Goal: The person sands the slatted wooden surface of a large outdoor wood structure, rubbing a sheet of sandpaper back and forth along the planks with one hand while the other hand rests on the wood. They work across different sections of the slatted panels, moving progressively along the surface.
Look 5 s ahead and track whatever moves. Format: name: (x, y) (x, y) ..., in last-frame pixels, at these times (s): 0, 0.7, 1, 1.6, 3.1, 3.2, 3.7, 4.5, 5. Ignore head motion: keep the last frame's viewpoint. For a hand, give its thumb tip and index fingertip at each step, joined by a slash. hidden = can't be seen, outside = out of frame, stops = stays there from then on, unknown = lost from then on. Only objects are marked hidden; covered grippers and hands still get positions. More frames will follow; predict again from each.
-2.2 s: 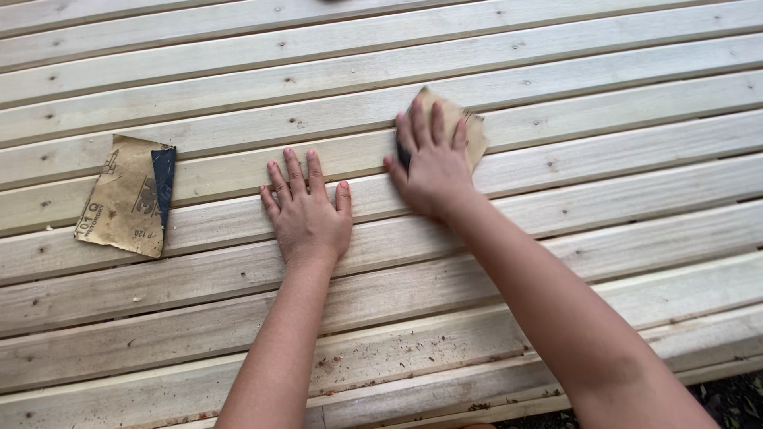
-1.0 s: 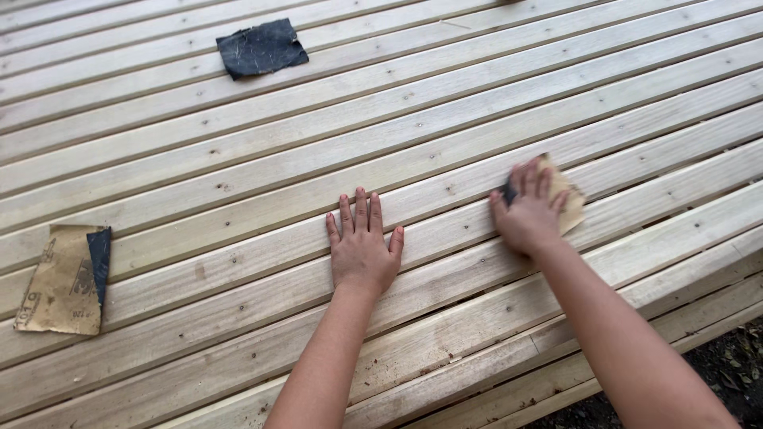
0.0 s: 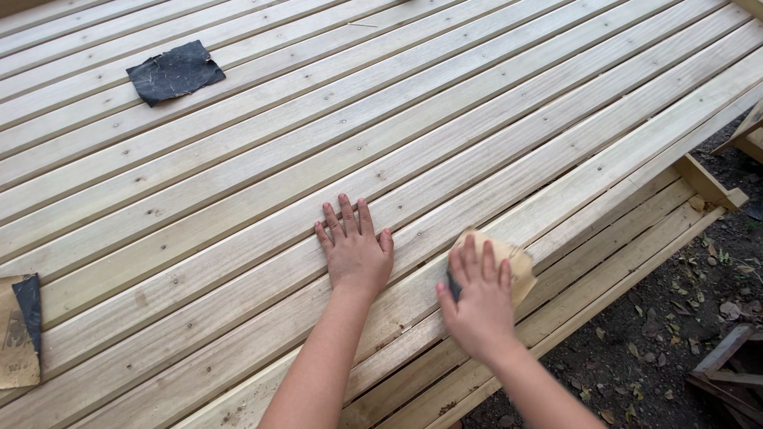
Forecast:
folded tan sandpaper sheet: (492, 272) (558, 210) (497, 224) (484, 232) (476, 247) (488, 238) (570, 186) (543, 233) (499, 263)
left hand: (385, 230)/(358, 199) (390, 229)/(368, 196) (391, 229)/(370, 196) (511, 260)/(514, 228) (501, 280)/(526, 263) (515, 269)/(538, 252) (603, 208)/(614, 194) (566, 261)/(568, 223) (537, 279)/(531, 237)
right hand: (438, 280)/(455, 241) (493, 179)/(506, 159) (425, 206)/(460, 176) (586, 184)/(629, 176) (612, 221)/(626, 216) (611, 225)/(620, 218) (612, 236)/(615, 219) (662, 215)/(671, 219) (660, 213)/(688, 208)

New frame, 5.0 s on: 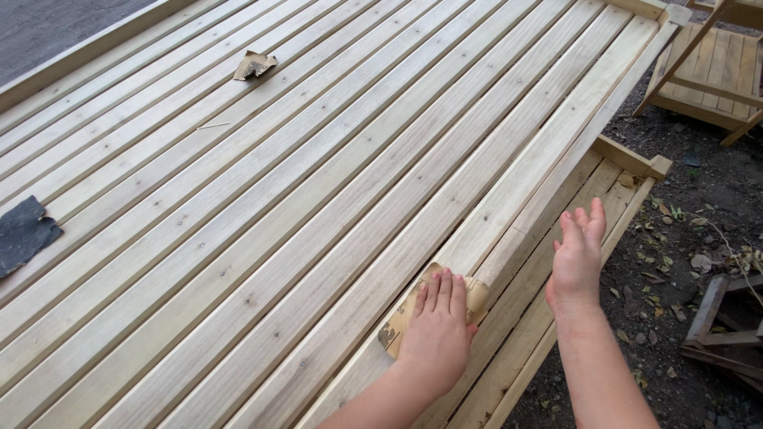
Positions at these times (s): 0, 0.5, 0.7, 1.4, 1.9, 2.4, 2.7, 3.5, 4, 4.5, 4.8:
folded tan sandpaper sheet: (432, 312) (508, 208) (505, 211) (424, 323) (507, 245) (492, 268) (471, 296) (446, 335) (481, 293) (519, 238) (446, 343)
left hand: (474, 319)/(456, 274) (534, 212)/(538, 169) (542, 210)/(539, 171) (367, 300)/(357, 271) (358, 259)/(329, 229) (362, 258)/(336, 229) stops
right hand: (568, 217)/(597, 200) (594, 232)/(624, 216) (595, 230)/(629, 215) (383, 310)/(386, 307) (498, 214)/(522, 179) (489, 249)/(543, 210) (461, 278)/(503, 268) (463, 295)/(473, 282) (471, 283)/(494, 269) (518, 210)/(544, 204) (443, 306)/(500, 290)

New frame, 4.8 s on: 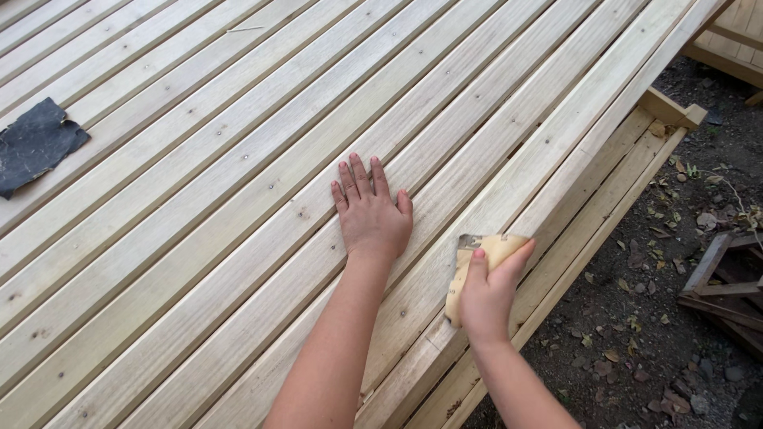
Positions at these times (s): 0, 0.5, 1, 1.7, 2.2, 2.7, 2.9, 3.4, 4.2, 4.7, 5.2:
folded tan sandpaper sheet: (483, 272) (541, 204) (575, 161) (573, 163) (534, 218) (479, 278) (549, 199) (483, 272) (529, 205) (508, 222) (473, 260)
right hand: (481, 236)/(544, 221) (536, 194)/(584, 183) (573, 146)/(630, 124) (564, 149)/(622, 116) (528, 210)/(567, 176) (468, 261)/(511, 224) (542, 195)/(578, 158) (471, 262)/(508, 223) (520, 199)/(560, 162) (499, 220)/(540, 182) (461, 256)/(502, 220)

